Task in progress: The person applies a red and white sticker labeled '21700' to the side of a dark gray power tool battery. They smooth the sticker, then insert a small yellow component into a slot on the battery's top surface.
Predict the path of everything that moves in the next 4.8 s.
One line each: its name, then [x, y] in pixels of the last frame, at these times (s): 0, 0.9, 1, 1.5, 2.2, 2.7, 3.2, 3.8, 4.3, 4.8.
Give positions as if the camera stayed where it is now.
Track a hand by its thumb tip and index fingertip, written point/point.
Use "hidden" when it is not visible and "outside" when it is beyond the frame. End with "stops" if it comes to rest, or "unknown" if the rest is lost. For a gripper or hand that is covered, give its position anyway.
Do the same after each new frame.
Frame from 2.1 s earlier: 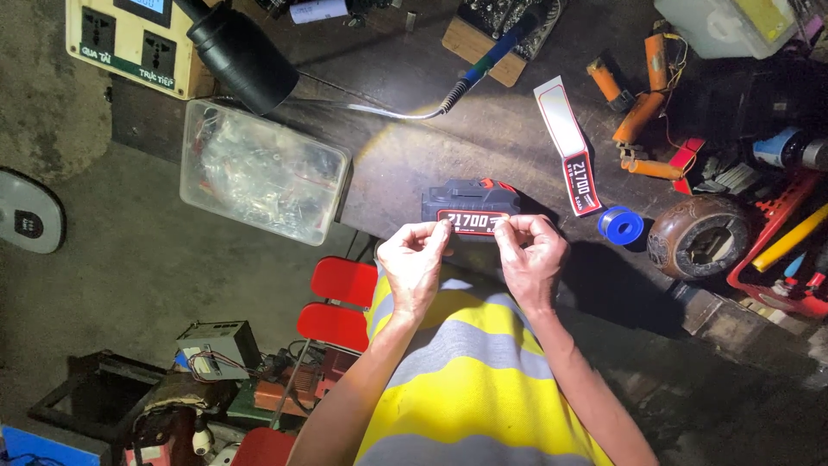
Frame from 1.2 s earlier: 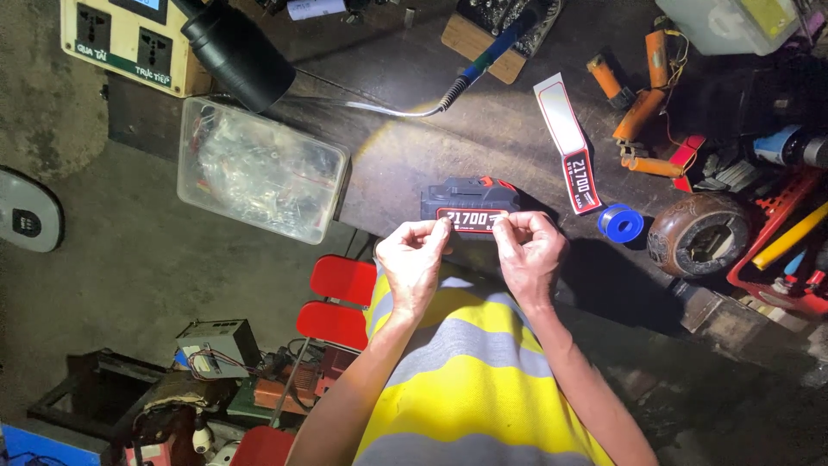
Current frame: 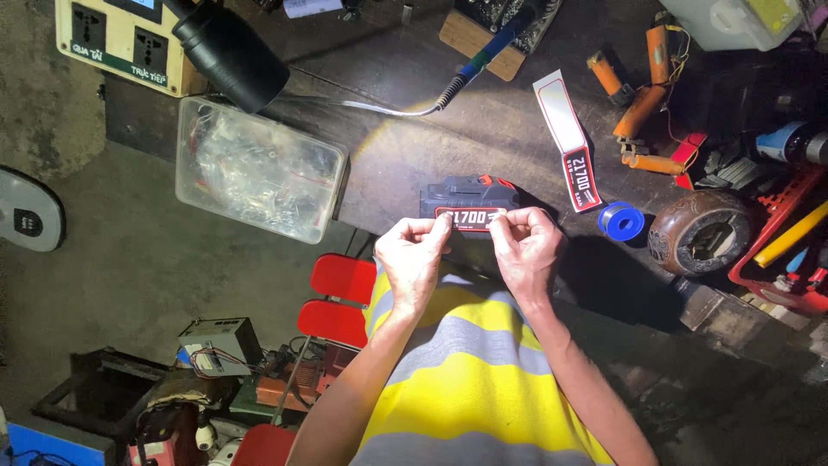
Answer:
left hand: [450, 218]/[442, 223] [453, 211]/[440, 220] [454, 210]/[434, 231] [455, 237]/[420, 188] [451, 244]/[435, 180] [455, 243]/[442, 189] [456, 238]/[442, 189] [467, 239]/[435, 198] stops
right hand: [499, 219]/[502, 220] [491, 218]/[500, 217] [487, 218]/[500, 219] [468, 221]/[538, 192] [479, 214]/[528, 182] [451, 218]/[524, 173] [458, 225]/[535, 177] [495, 200]/[514, 181] [488, 208]/[512, 180] [495, 190]/[506, 175]

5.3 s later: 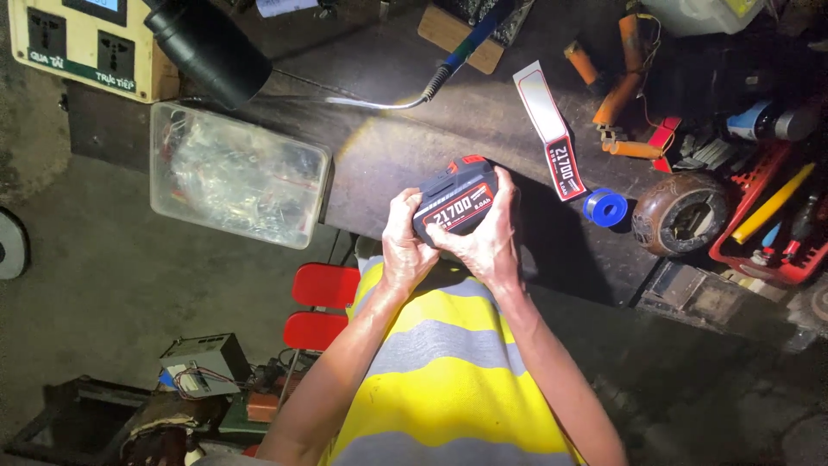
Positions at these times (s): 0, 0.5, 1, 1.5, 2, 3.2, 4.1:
dark gray power tool battery: [455, 202] [457, 201] [456, 201] [453, 202] [396, 190] [441, 207] [441, 207]
red and white 21700 sticker: [564, 168] [564, 168] [564, 168] [564, 168] [564, 166] [569, 175] [561, 245]
white sticker backing strip: [545, 115] [545, 115] [545, 115] [545, 115] [543, 118] [538, 108] [534, 194]
left hand: [451, 225]/[422, 196] [452, 224]/[426, 196] [454, 225]/[426, 196] [449, 224]/[422, 193] [437, 222]/[439, 205] [577, 148]/[572, 128] [553, 224]/[555, 214]
right hand: [429, 228]/[498, 160] [437, 217]/[495, 165] [474, 197]/[489, 168] [501, 184]/[494, 171] [550, 192]/[578, 178] [553, 192]/[574, 177] [551, 259]/[571, 234]

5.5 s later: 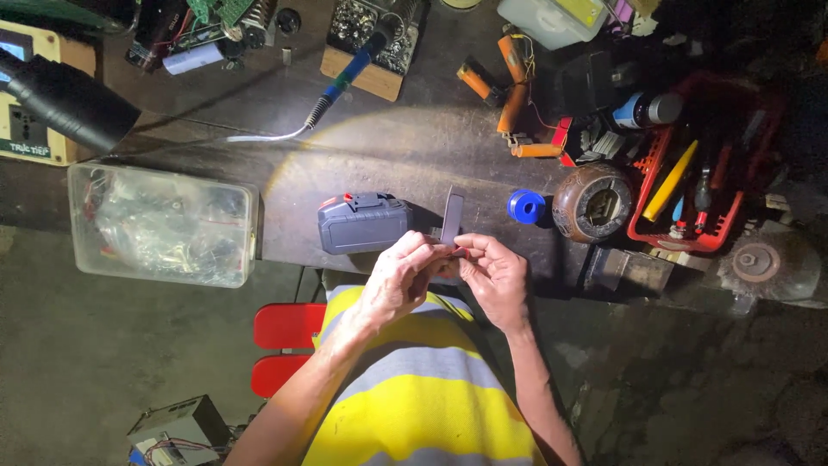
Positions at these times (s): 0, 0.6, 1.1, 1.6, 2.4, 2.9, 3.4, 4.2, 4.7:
red and white 21700 sticker: [452, 252] [445, 267] [560, 282] [599, 360] [389, 286] [379, 280] [363, 250] [363, 235] [363, 233]
white sticker backing strip: [453, 217] [438, 224] [476, 208] [493, 223] [441, 228] stops
left hand: [442, 260]/[449, 261] [438, 248]/[448, 245] [475, 231]/[481, 223] [505, 273]/[508, 249] [371, 295]/[377, 278] [367, 275]/[365, 273] [346, 255]/[346, 247] [349, 248]/[347, 242] [348, 245]/[345, 240]
right hand: [456, 261]/[455, 241] [457, 256]/[462, 251] [582, 305]/[594, 307] [616, 325]/[618, 343] [407, 287]/[412, 283] [407, 274]/[452, 205] [398, 252]/[402, 249] [401, 235]/[403, 236] [399, 234]/[404, 234]

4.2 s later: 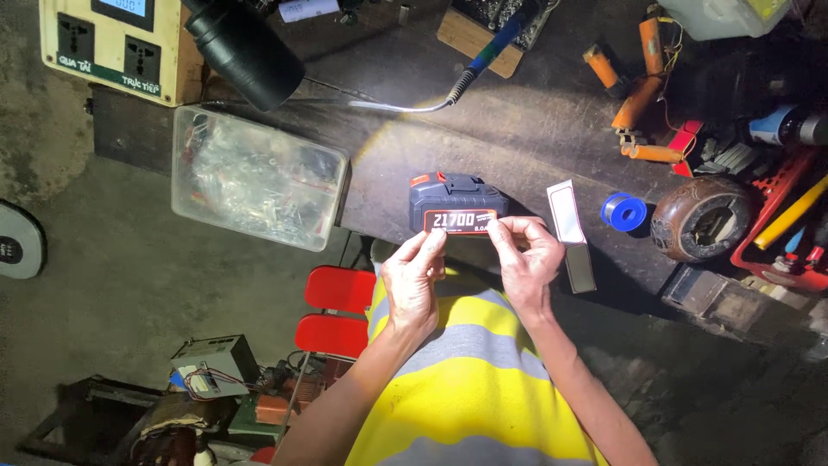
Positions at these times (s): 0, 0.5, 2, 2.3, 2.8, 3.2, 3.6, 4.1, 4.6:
left hand: [443, 232]/[439, 225] [444, 230]/[437, 222] [444, 225]/[437, 218] [435, 224]/[439, 222] [430, 224]/[442, 230] stops

